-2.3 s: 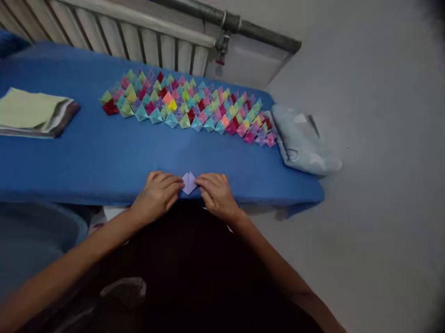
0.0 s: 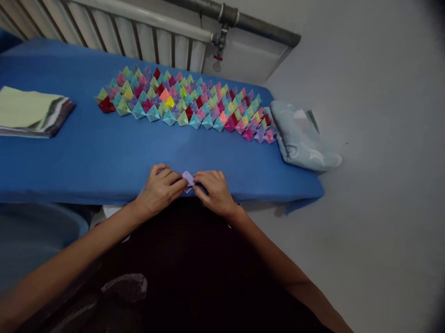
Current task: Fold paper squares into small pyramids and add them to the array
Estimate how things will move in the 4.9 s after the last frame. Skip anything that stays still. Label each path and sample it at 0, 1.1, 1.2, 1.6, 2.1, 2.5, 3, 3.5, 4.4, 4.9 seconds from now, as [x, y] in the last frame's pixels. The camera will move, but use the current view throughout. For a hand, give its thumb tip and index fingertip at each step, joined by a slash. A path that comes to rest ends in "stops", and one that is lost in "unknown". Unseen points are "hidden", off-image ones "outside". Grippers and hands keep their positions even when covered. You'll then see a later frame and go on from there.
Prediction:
lavender folded paper: [188, 180] [188, 182] [188, 182] [187, 181] [186, 181] [186, 181] [186, 181] [187, 182] [186, 182] [192, 170]
left hand: [184, 184]/[186, 184] [183, 183]/[188, 179] [184, 183]/[188, 179] [184, 180]/[185, 180] [181, 175]/[177, 179] [180, 175]/[175, 179] [180, 175]/[174, 178] [176, 181]/[189, 184] [186, 177]/[190, 174] [190, 170]/[182, 165]
right hand: [193, 185]/[191, 183] [193, 184]/[188, 183] [193, 183]/[189, 182] [193, 178]/[194, 181] [195, 175]/[196, 182] [196, 174]/[196, 182] [195, 174]/[196, 179] [192, 175]/[195, 180] [203, 178]/[203, 174] [204, 171]/[205, 167]

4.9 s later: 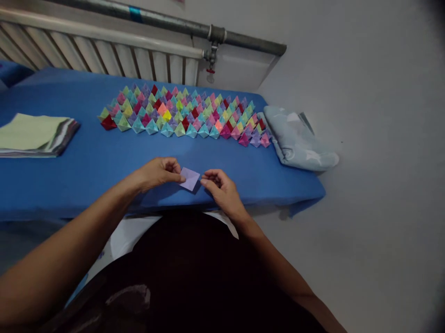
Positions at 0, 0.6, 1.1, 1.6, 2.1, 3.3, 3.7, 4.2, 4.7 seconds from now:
lavender folded paper: [189, 179] [191, 181] [188, 188] [189, 192] [190, 190] stops
left hand: [187, 179]/[179, 175] [185, 181]/[184, 182] [182, 192]/[188, 187] [180, 194]/[187, 195] [180, 194]/[184, 197] [186, 199]/[190, 195] [188, 198]/[191, 192] [187, 196]/[189, 196] [186, 194]/[189, 188]
right hand: [201, 179]/[203, 175] [191, 183]/[188, 186] [193, 193]/[186, 187] [190, 200]/[187, 190] [195, 198]/[192, 191] [191, 198]/[192, 192] [194, 197]/[190, 193] [194, 195]/[193, 191] [196, 191]/[194, 191]

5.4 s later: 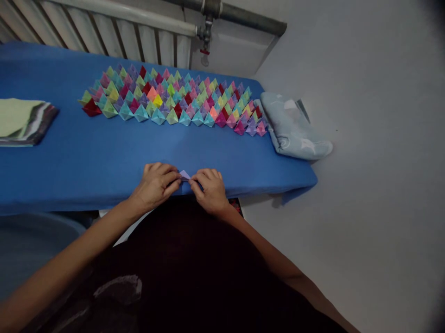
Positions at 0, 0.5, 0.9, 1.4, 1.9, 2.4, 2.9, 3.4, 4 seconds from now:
left hand: [180, 179]/[181, 179] [180, 174]/[178, 179] [176, 173]/[171, 179] [170, 170]/[165, 171] [183, 189]/[185, 180] [182, 189]/[188, 180] [181, 191]/[184, 180] [174, 191]/[178, 182] [182, 179]/[185, 176]
right hand: [190, 179]/[189, 181] [190, 176]/[192, 182] [191, 176]/[193, 181] [191, 176]/[193, 181] [190, 176]/[194, 181] [192, 178]/[183, 174] [183, 188]/[178, 175] [186, 192]/[181, 176] [188, 196]/[183, 178]

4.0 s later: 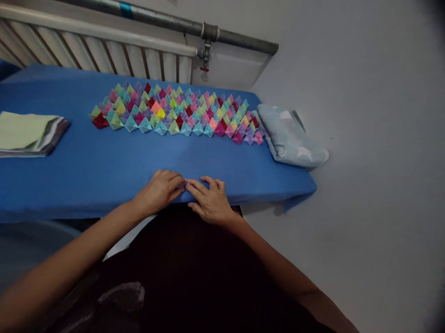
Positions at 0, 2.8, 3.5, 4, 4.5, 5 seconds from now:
lavender folded paper: [186, 183] [176, 168] stops
left hand: [183, 187]/[186, 184] [171, 171]/[176, 169] [171, 171]/[175, 167] [172, 170]/[175, 164] [174, 172]/[177, 167] [176, 174]/[172, 169]
right hand: [189, 203]/[184, 186] [201, 170]/[200, 170] [176, 171]/[176, 166] [184, 171]/[175, 168] [180, 171]/[176, 171] [179, 171]/[179, 173]

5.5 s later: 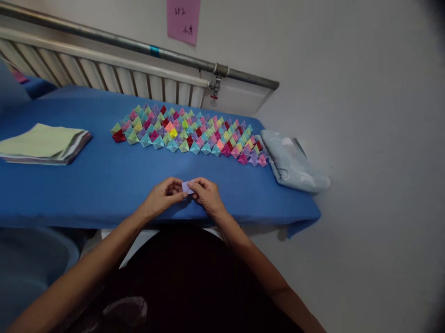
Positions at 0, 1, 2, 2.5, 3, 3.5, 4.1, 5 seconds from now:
lavender folded paper: [187, 188] [189, 190] [190, 193] [186, 203] stops
left hand: [188, 194]/[184, 187] [191, 191]/[183, 198] [191, 191]/[183, 200] [185, 203]/[180, 210] [184, 207]/[186, 208] [183, 209]/[185, 207] [184, 207]/[182, 207] [184, 199]/[179, 204]
right hand: [189, 183]/[189, 187] [190, 183]/[191, 188] [192, 194]/[192, 191] [191, 203]/[186, 204] [194, 208]/[187, 205] [191, 210]/[187, 206] [191, 206]/[188, 206] [191, 200]/[192, 205]

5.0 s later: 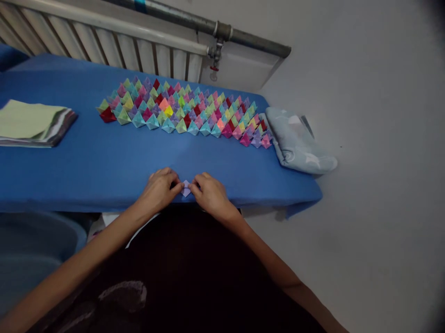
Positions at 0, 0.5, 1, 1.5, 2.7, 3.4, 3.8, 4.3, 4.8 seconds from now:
lavender folded paper: [186, 188] [186, 188] [187, 188] [185, 191] [187, 189] [189, 176] [190, 182] [191, 182] [190, 189]
left hand: [183, 183]/[178, 188] [182, 183]/[177, 187] [177, 193]/[188, 185] [172, 196]/[180, 188] [185, 185]/[191, 185] [190, 177]/[181, 172] [190, 182]/[188, 181] [186, 181]/[187, 184] [185, 195]/[187, 193]
right hand: [190, 183]/[192, 188] [189, 183]/[192, 188] [187, 182]/[192, 187] [190, 186]/[193, 187] [200, 178]/[202, 177] [187, 184]/[190, 183] [187, 185]/[191, 189] [195, 183]/[192, 185] [193, 194]/[191, 190]

